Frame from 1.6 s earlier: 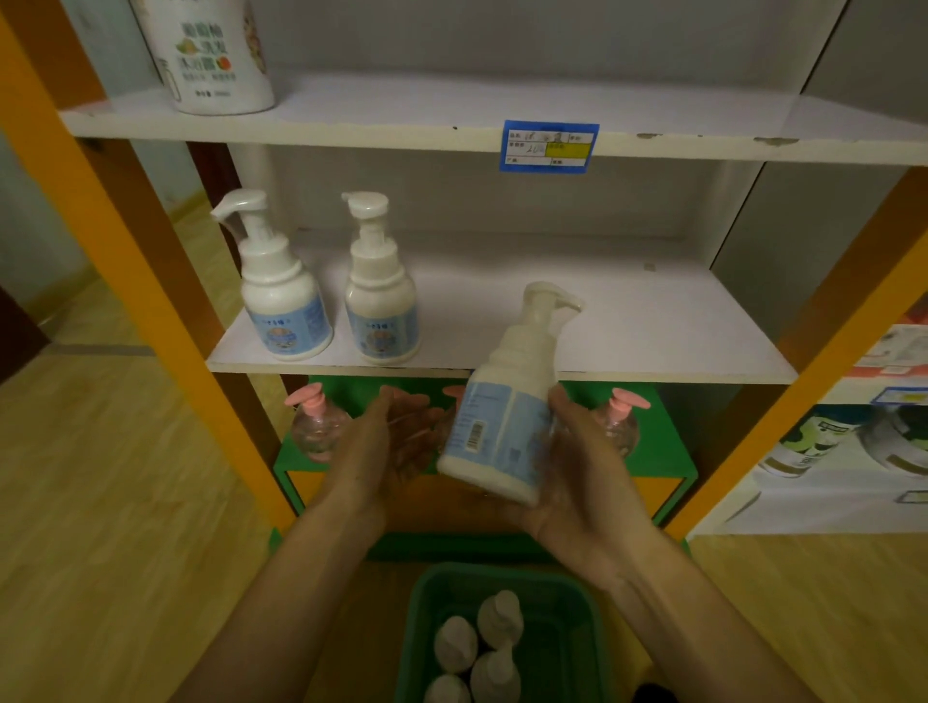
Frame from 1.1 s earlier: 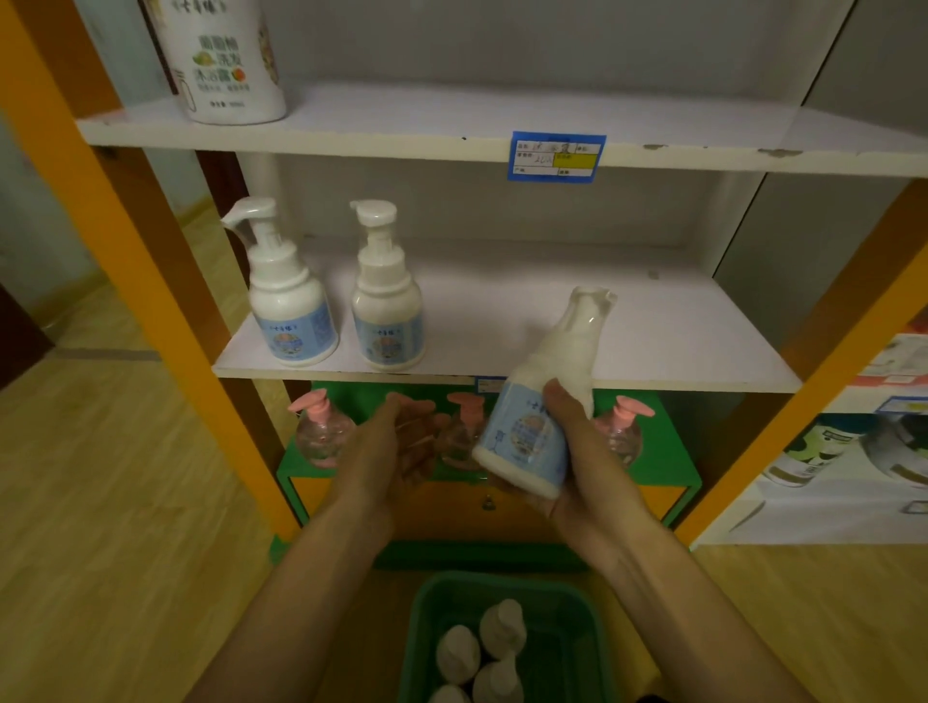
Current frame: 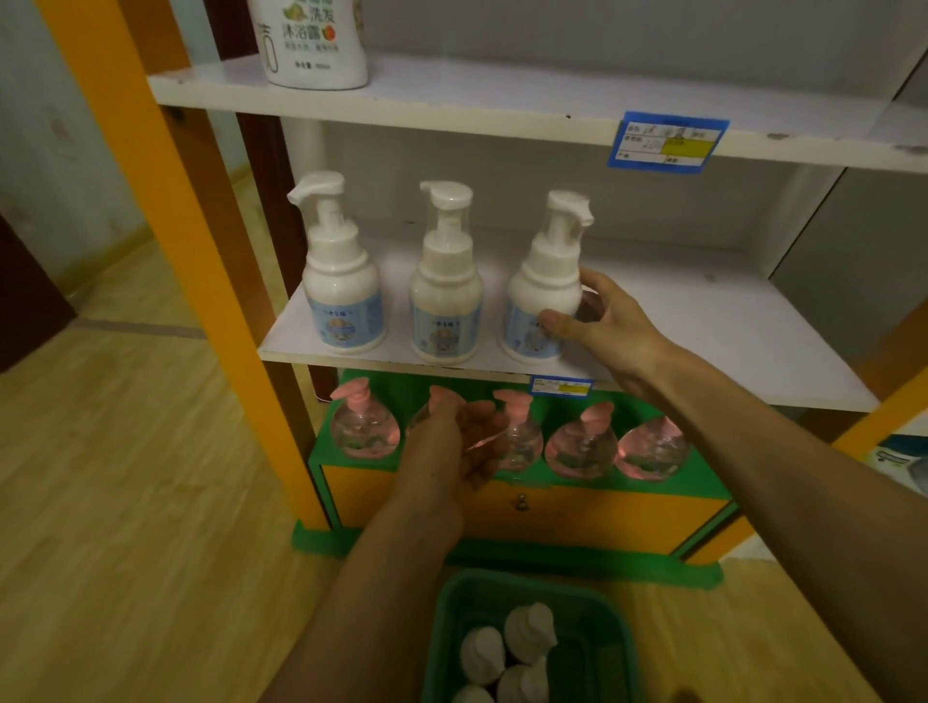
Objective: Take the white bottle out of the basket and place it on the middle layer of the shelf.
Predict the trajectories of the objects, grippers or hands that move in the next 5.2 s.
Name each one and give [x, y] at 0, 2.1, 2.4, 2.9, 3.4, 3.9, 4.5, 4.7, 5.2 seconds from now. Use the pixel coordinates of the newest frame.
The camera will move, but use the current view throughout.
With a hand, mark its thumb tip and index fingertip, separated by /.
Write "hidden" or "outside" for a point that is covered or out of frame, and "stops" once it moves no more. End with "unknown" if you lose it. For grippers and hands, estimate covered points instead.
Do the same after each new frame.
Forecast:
white pump bottle with blue label: [529, 633] [530, 626] [551, 621] [644, 558] [706, 555] [673, 559] [693, 490] [700, 405] [664, 313]
white pump bottle with blue label: [523, 684] [541, 682] [552, 683] [608, 672] [571, 601] [562, 593] [559, 574] [562, 555] [573, 529]
left hand: [455, 392]/[496, 412] [539, 684]/[533, 670] [557, 697]/[543, 652] [572, 558]/[563, 541] [530, 437]/[548, 470] [526, 431]/[540, 460] [527, 432]/[538, 444] [529, 421]/[534, 437] [523, 407]/[533, 433]
right hand: [540, 318]/[556, 275] [525, 628]/[538, 611] [554, 601]/[567, 593] [666, 502]/[664, 490] [746, 423]/[688, 463] [670, 461]/[658, 480] [764, 388]/[706, 421] [781, 307]/[725, 334] [694, 244]/[681, 229]

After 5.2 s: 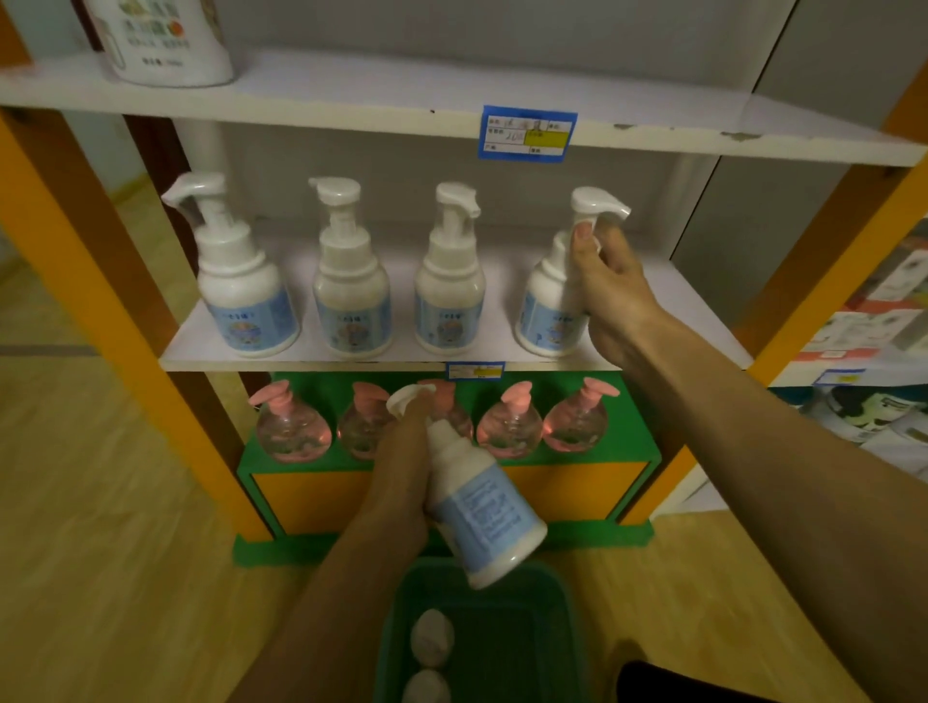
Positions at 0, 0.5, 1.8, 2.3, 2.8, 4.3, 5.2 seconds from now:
white pump bottle with blue label: [477, 500] [476, 502] [492, 517] [534, 468] [665, 333] [641, 294] [641, 294]
left hand: [434, 392]/[447, 417] [448, 387]/[443, 394] [464, 397]/[451, 416] [449, 391]/[449, 410] [494, 419]/[498, 434] [453, 558]/[452, 576] outside
right hand: [575, 227]/[564, 214] [586, 297]/[622, 276] [460, 491]/[472, 455] [532, 420]/[512, 421] [679, 304]/[678, 292] [530, 503]/[532, 500] outside

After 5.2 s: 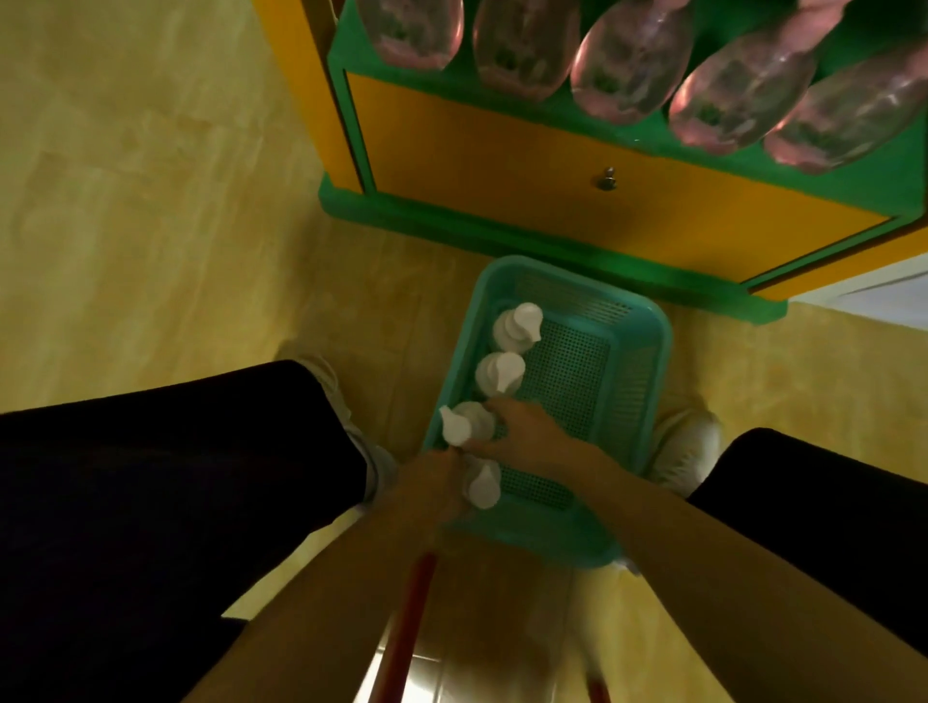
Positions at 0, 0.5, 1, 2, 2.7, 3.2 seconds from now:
tall white pump bottle with fruit label: [470, 423] [483, 419] [495, 420] outside outside outside
left hand: [469, 496]/[461, 458] [474, 470]/[473, 439] [483, 479]/[485, 433] outside outside outside
right hand: [460, 443]/[477, 414] [468, 448]/[483, 396] [484, 442]/[488, 391] outside outside outside

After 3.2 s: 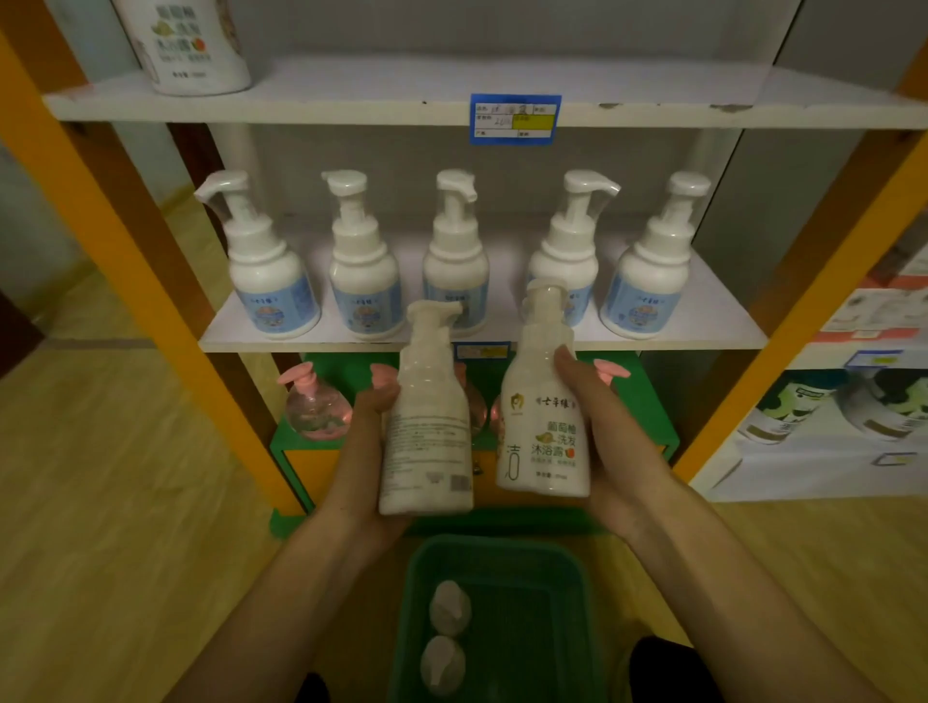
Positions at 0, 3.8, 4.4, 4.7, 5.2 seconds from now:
tall white pump bottle with fruit label: [544, 409] outside stops
tall white pump bottle with fruit label: [428, 426] [271, 250] [310, 236] [362, 220] outside
left hand: [393, 389]/[439, 407] [217, 213]/[271, 210] [285, 225]/[303, 198] [297, 217]/[326, 204] [304, 237]/[313, 225]
right hand: [556, 366]/[523, 369] [333, 184]/[331, 196] [292, 270]/[328, 209] [337, 254]/[393, 192] outside

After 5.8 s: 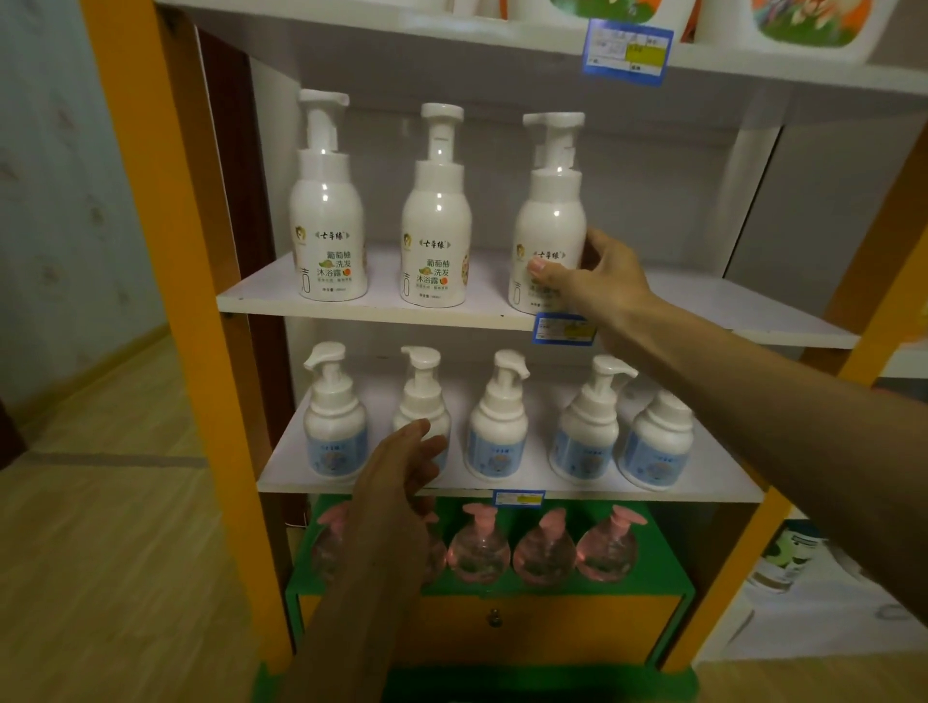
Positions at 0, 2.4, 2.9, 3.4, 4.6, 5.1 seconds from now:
tall white pump bottle with fruit label: [548, 235] hidden hidden hidden [522, 241] [522, 241]
tall white pump bottle with fruit label: hidden outside outside [572, 689] [633, 608] [629, 607]
tall white pump bottle with fruit label: hidden outside outside outside [526, 605] [534, 601]
left hand: [424, 451]/[437, 427] outside outside outside [511, 556]/[544, 569] unknown
right hand: [530, 260]/[553, 241] outside outside [576, 667]/[572, 636] [647, 533]/[619, 538] unknown

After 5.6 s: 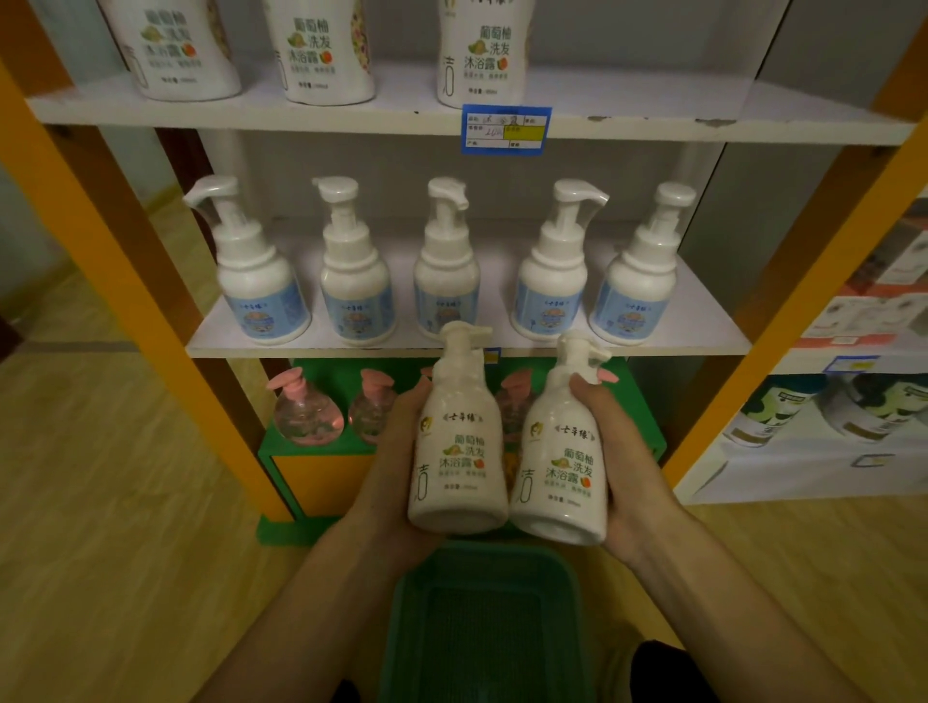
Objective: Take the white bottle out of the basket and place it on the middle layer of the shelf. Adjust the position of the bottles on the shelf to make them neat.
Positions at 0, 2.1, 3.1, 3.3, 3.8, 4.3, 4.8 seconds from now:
tall white pump bottle with fruit label: [563, 454] outside stops
tall white pump bottle with fruit label: [460, 445] [494, 317] [763, 108] outside outside [776, 1] [776, 1]
left hand: [436, 392]/[478, 413] [448, 225]/[508, 267] [479, 262]/[508, 265] [500, 284]/[522, 281] [494, 291]/[507, 286] [442, 280]/[446, 263] outside
right hand: [566, 388]/[538, 407] [682, 39]/[706, 20] [650, 224]/[786, 125] [771, 92]/outside [728, 66]/[815, 3] [766, 61]/outside [146, 60]/outside

